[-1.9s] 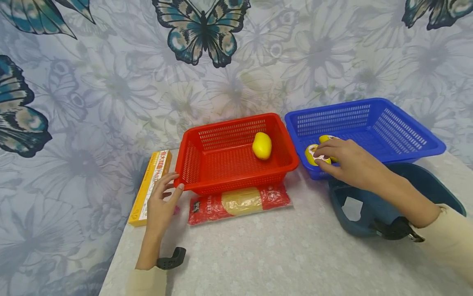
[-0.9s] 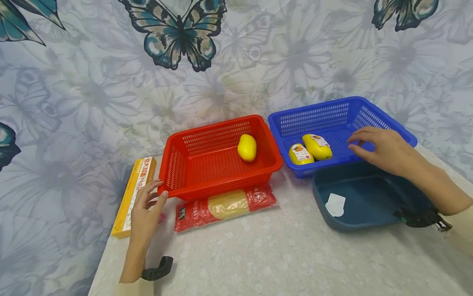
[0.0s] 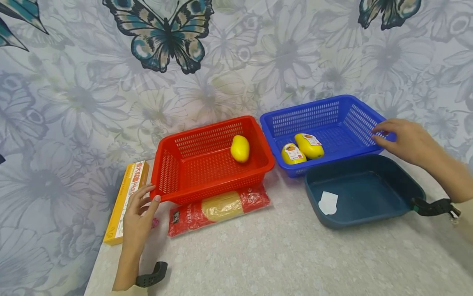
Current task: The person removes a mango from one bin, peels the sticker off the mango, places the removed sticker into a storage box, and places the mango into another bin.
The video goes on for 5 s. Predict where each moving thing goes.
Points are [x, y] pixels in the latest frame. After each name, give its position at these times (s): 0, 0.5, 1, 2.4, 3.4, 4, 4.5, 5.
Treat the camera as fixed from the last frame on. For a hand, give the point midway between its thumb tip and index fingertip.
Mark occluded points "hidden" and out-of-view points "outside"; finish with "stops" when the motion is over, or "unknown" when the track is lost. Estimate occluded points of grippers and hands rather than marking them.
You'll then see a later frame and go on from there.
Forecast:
left hand: [151, 190] [151, 190] [151, 190] [235, 151] [273, 137] [285, 133] [290, 147] [289, 151]
right hand: [368, 136] [382, 133] [392, 135] stops

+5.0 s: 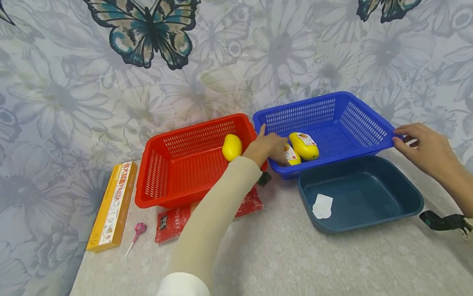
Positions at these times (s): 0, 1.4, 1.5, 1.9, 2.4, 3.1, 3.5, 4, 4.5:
yellow mango: [290, 155] [284, 142] [282, 142] [277, 148] [265, 164] [259, 186] [252, 204] [248, 225] [247, 240]
white printed fruit sticker: [289, 152] [283, 136] [280, 137] [274, 143] [263, 159] [254, 182] [247, 200] [243, 221] [242, 237]
left hand: [283, 151] [279, 137] [277, 137] [273, 143] [262, 160] [253, 183] [247, 200] [244, 220] [242, 235]

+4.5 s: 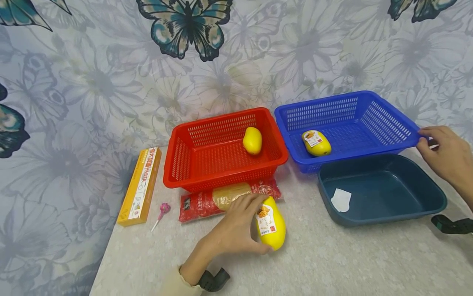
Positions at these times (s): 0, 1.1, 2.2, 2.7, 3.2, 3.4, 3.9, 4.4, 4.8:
right hand: [417, 136] [350, 161] [269, 234] [267, 233] [268, 234] [267, 233] [270, 234] [265, 227] [268, 224]

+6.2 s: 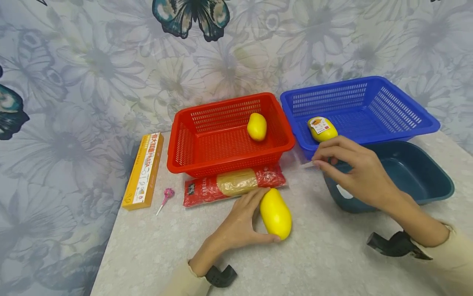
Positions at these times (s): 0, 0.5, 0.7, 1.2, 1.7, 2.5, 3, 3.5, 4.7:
white printed fruit sticker: [307, 164] [374, 148] [385, 159] [396, 163] [379, 185] stops
right hand: [309, 164] [377, 151] [383, 157] [386, 161] [389, 161] [358, 152] [334, 149] [321, 148] [293, 148]

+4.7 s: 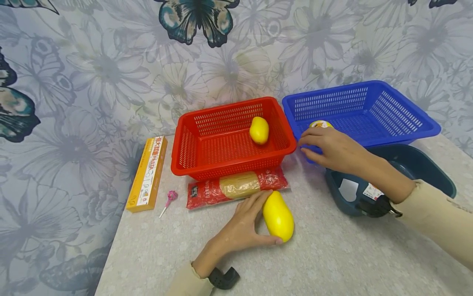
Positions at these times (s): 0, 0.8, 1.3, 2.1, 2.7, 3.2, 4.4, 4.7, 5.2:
yellow mango: hidden hidden [278, 217] [280, 220] [254, 175] [243, 149] [237, 120] [239, 124] [241, 133]
right hand: [295, 151] [284, 153] [281, 155] stops

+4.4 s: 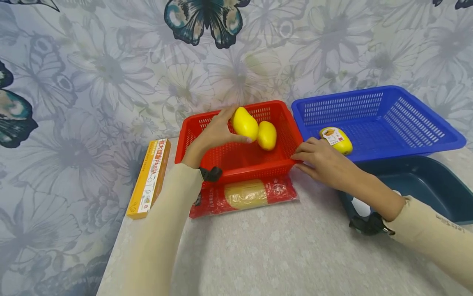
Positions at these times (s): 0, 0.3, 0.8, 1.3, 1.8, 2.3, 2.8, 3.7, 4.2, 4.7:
yellow mango: [245, 125] [247, 129] [248, 139] stops
left hand: [240, 122] [242, 126] [242, 136] [242, 129] [225, 98] [227, 109] [210, 127] [176, 166] [171, 172] [174, 173]

